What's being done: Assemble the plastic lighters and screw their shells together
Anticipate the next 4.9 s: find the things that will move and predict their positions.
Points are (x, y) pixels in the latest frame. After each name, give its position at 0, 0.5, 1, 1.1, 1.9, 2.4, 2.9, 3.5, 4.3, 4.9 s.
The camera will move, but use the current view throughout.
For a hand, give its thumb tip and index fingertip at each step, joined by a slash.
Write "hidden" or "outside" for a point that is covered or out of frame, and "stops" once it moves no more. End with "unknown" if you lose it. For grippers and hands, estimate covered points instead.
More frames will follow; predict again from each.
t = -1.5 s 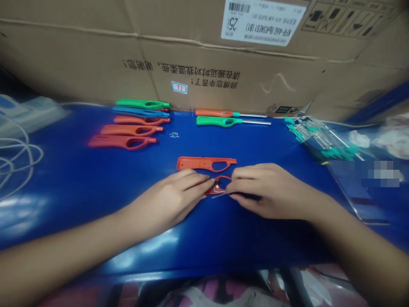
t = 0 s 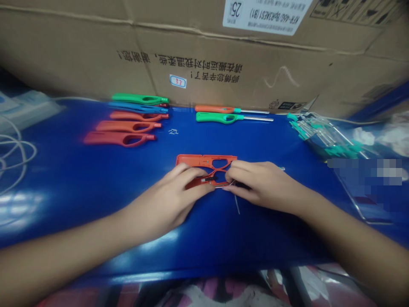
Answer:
right hand: (227, 188)/(233, 187) (232, 183)/(231, 185) (233, 182)/(232, 185) (232, 181)/(232, 183) (231, 184)/(231, 187) (224, 188)/(231, 189) (224, 188)/(235, 192) (228, 193)/(231, 192) (229, 188)/(229, 194) (225, 187)/(231, 193)

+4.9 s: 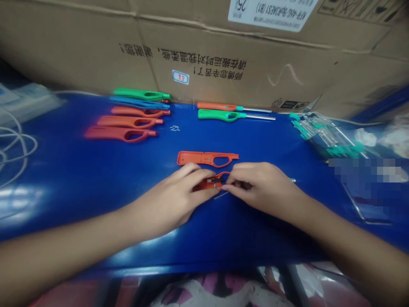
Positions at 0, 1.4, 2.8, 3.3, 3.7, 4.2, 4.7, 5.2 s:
left hand: (197, 196)/(223, 189) (202, 195)/(219, 190) (204, 191)/(222, 186) (204, 193)/(220, 185) (201, 192)/(220, 185) (200, 190)/(221, 186) (202, 191)/(221, 188) (198, 189)/(220, 185)
right hand: (227, 185)/(232, 191) (242, 186)/(236, 192) (239, 184)/(233, 187) (233, 190)/(235, 194) (232, 189)/(236, 193) (234, 189)/(232, 187) (232, 193)/(225, 189) (303, 126)/(304, 120)

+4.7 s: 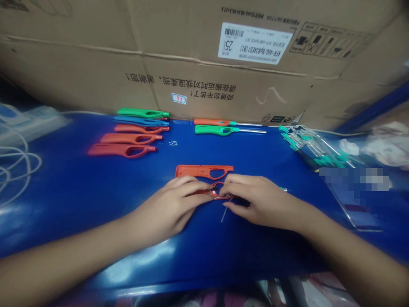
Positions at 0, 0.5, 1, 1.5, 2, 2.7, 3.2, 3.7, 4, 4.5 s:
teal plastic trigger: hidden hidden hidden hidden hidden hidden hidden (259, 153) (253, 153) (244, 163)
left hand: (198, 203)/(217, 199) (194, 201)/(216, 196) (197, 205)/(215, 199) (197, 204)/(215, 199) (198, 205)/(216, 199) (198, 205)/(217, 198) (198, 205)/(216, 199) (197, 204)/(216, 198) (197, 203)/(215, 198) (201, 202)/(212, 192)
right hand: (227, 204)/(221, 200) (290, 138)/(291, 133) (291, 149)/(292, 149) (294, 146)/(296, 143) (295, 144)/(296, 144) (293, 144)/(295, 143) (295, 143)/(294, 140) (262, 147)/(266, 149) (255, 150)/(263, 149) (251, 165)/(251, 168)

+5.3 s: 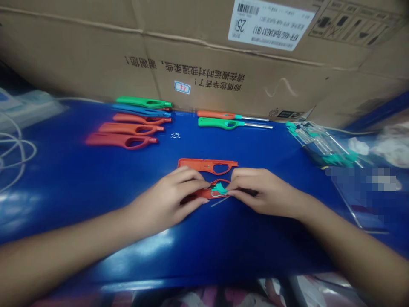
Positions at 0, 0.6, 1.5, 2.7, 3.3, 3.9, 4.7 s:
left hand: (208, 198)/(214, 190) (206, 198)/(215, 188) (206, 201)/(222, 185) (206, 203)/(217, 194) stops
right hand: (231, 193)/(231, 198) (233, 194)/(226, 195) (232, 194)/(230, 197) (230, 194)/(232, 196) (229, 192)/(231, 194) (230, 200)/(222, 197) (233, 206)/(232, 204)

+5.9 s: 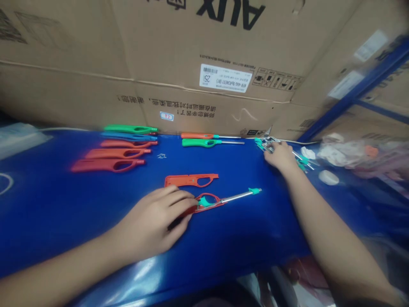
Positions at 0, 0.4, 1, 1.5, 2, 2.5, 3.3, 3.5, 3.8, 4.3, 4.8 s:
orange lighter half-shell with metal nozzle: (200, 204) (200, 204) (202, 204) (202, 204) (203, 204) (202, 205) (201, 209) (200, 211) (193, 210) (197, 208) (198, 206)
clear lighter fuel tank: hidden hidden hidden hidden hidden hidden (268, 145) (250, 156) (197, 189) (185, 195) (187, 204)
left hand: (187, 214)/(200, 207) (186, 213)/(201, 205) (188, 213)/(202, 206) (188, 213)/(203, 207) (190, 214)/(204, 208) (191, 215)/(204, 209) (191, 219)/(203, 212) (195, 225)/(204, 204) (191, 210)/(197, 185) (187, 198)/(190, 201) (189, 211)/(193, 206)
right hand: (265, 152)/(267, 148) (263, 154)/(266, 152) (263, 151)/(267, 147) (263, 152)/(269, 149) (270, 143)/(269, 146) (259, 147)/(263, 143) (263, 148)/(267, 145) unknown

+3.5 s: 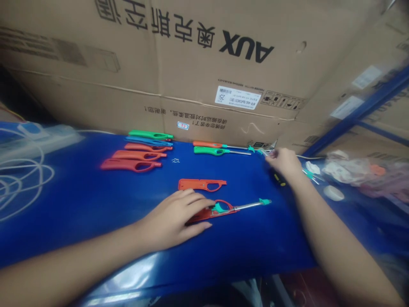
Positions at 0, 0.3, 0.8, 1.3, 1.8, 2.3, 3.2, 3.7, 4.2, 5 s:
orange lighter half-shell with metal nozzle: (212, 211) (207, 209) (209, 208) (209, 207) (208, 204) (208, 201) stops
teal plastic trigger: (218, 208) (217, 207) (220, 207) (217, 206) (215, 203) (214, 199) hidden hidden hidden hidden
clear lighter fuel tank: (257, 166) (210, 191) (199, 196) (200, 204) (199, 202) stops
left hand: (208, 224)/(216, 205) (205, 209)/(211, 187) (201, 199)/(202, 202) (202, 210)/(206, 207) (201, 208)/(207, 204) (202, 207)/(209, 200) stops

